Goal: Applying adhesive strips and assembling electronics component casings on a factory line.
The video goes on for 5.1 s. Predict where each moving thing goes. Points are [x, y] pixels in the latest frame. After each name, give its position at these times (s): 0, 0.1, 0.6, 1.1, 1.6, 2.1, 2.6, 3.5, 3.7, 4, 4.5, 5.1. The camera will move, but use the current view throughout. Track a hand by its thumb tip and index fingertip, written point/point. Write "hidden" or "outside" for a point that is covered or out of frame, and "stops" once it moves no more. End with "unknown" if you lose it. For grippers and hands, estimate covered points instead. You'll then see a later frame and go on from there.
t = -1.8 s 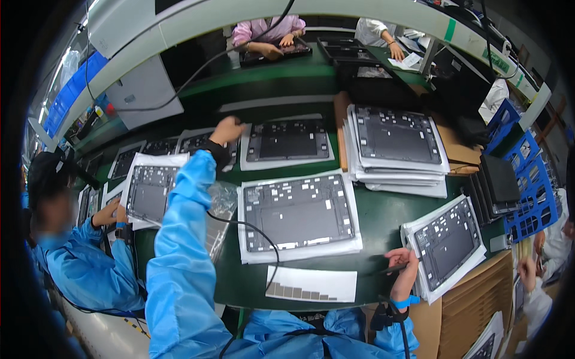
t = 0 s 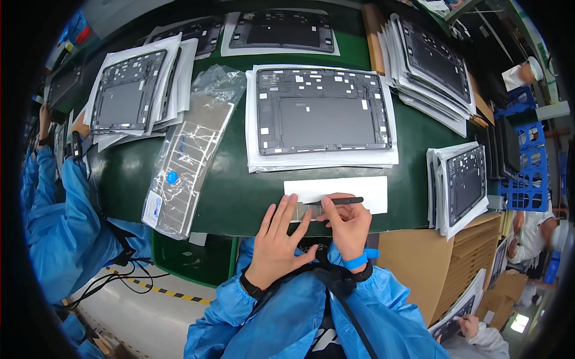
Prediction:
black tweezers: [340, 201] [340, 201] [336, 203] [437, 136] [400, 103] [396, 106] [395, 105] [377, 136] [391, 133] [394, 123] [403, 118] [419, 177]
dark tablet casing on white liner: [323, 110] [323, 110] [323, 110] [323, 110] [323, 110] [323, 110] [323, 110] [323, 110] [322, 118] [322, 121] [322, 113] [285, 34]
left hand: [312, 248]/[311, 213] [312, 246]/[309, 214] [310, 244]/[310, 212] [321, 185]/[339, 159] [338, 147]/[346, 121] [348, 120]/[362, 98] [351, 120]/[367, 98] [239, 147]/[231, 130] [247, 157]/[239, 144] [250, 156]/[238, 138] [255, 110]/[259, 110] [251, 26]/[254, 33]
right hand: [327, 200]/[328, 198] [326, 201]/[327, 198] [323, 203]/[325, 199] [433, 131]/[430, 128] [396, 99]/[395, 99] [390, 101]/[389, 102] [388, 101]/[387, 102] [374, 135]/[378, 134] [382, 129]/[386, 125] [382, 114]/[376, 123] [392, 110]/[379, 113] [434, 162]/[414, 171]

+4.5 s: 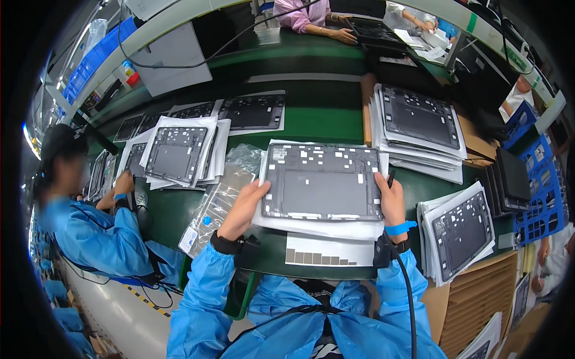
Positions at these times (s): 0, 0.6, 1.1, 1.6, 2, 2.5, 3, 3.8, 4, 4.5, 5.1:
black tweezers: [391, 179] [406, 229] [393, 247] [330, 256] [323, 252] stops
dark tablet casing on white liner: [323, 181] [305, 110] [258, 112] stops
left hand: [267, 180]/[273, 180] [274, 107]/[276, 113] [282, 188]/[286, 172] [299, 284]/[303, 260] stops
right hand: [379, 173]/[372, 177] [421, 214]/[402, 224] [385, 248]/[388, 240] [328, 253]/[332, 250] [314, 251]/[319, 249] stops

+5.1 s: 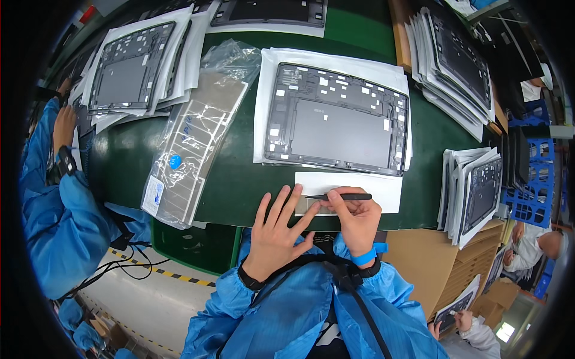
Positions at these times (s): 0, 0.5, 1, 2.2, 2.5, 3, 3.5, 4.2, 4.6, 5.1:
black tweezers: [341, 197] [420, 181] [425, 109] [422, 108] [424, 128] [406, 129] [423, 135] [427, 197] [361, 209] [345, 194]
dark tablet casing on white liner: [337, 118] [337, 118] [337, 118] [337, 118] [337, 118] [336, 121] [305, 16] [317, 16] stops
left hand: [308, 232]/[318, 205] [303, 232]/[314, 204] [375, 122]/[388, 102] [378, 119]/[392, 103] [357, 114]/[363, 94] [265, 114]/[256, 118] outside/[241, 3] [313, 37]/[316, 13] [303, 239]/[308, 206] [308, 236]/[311, 203]
right hand: [332, 195]/[333, 190] [416, 176]/[416, 172] [423, 102]/[420, 103] [422, 101]/[419, 105] [418, 122]/[421, 127] [399, 125]/[403, 130] [417, 123]/[405, 132] [413, 191]/[416, 190] [348, 209]/[350, 200] [333, 190]/[334, 187]

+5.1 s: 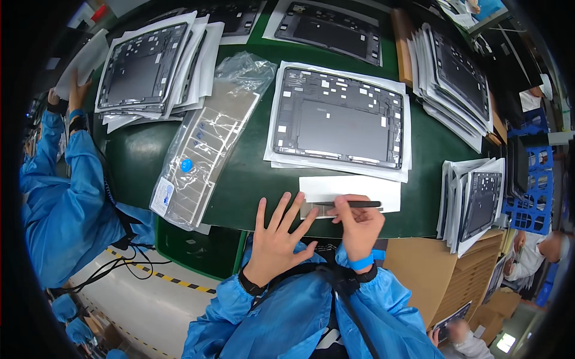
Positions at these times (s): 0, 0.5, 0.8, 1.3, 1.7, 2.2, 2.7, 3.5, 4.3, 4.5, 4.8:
black tweezers: [349, 204] [341, 201] [339, 200] [394, 193] [446, 129] [415, 116] [412, 115] [430, 119] [403, 139] [403, 136] [411, 134]
right hand: [337, 199]/[338, 196] [328, 199]/[330, 196] [327, 199]/[328, 196] [391, 189]/[390, 186] [441, 122]/[436, 122] [408, 109]/[406, 110] [405, 109]/[402, 111] [424, 110]/[419, 114] [396, 133]/[405, 130] [391, 128]/[397, 126] [397, 123]/[398, 116]

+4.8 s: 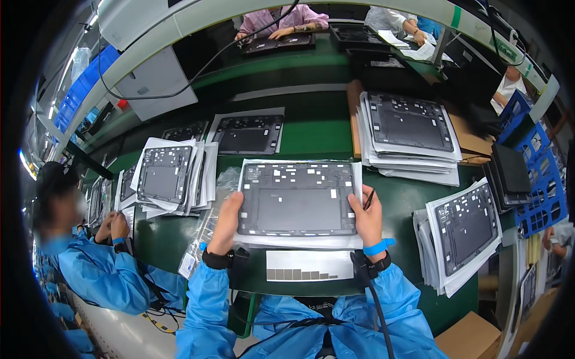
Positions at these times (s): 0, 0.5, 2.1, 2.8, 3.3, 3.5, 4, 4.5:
black tweezers: [368, 199] [400, 219] [362, 272] [358, 272] [361, 272] [357, 274] [356, 274] hidden
dark tablet casing on white liner: [297, 197] [290, 124] [274, 163] stops
left hand: [237, 193]/[245, 193] [252, 115]/[258, 119] [319, 303]/[327, 281] stops
right hand: [351, 195]/[355, 188] [392, 208]/[383, 207] [352, 274]/[357, 268] [347, 273]/[351, 270] stops

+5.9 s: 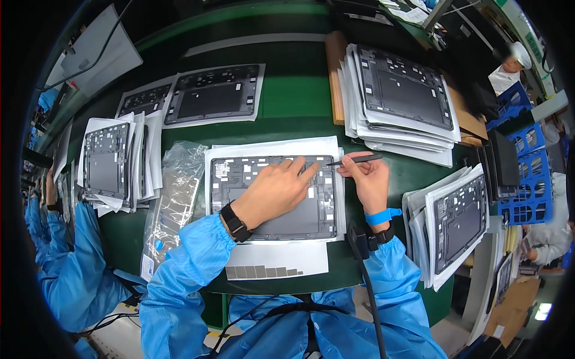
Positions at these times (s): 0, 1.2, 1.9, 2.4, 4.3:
black tweezers: [356, 160] [357, 161] [357, 162] [354, 160] [336, 199]
dark tablet casing on white liner: [273, 197] [273, 197] [273, 197] [273, 197] [259, 173]
left hand: [304, 186]/[316, 163] [308, 187]/[322, 163] [308, 187]/[320, 161] [308, 185]/[323, 164] [180, 171]/[186, 163]
right hand: [345, 159]/[346, 157] [347, 160]/[348, 160] [345, 160]/[347, 159] [346, 158]/[347, 159] [327, 194]/[328, 193]

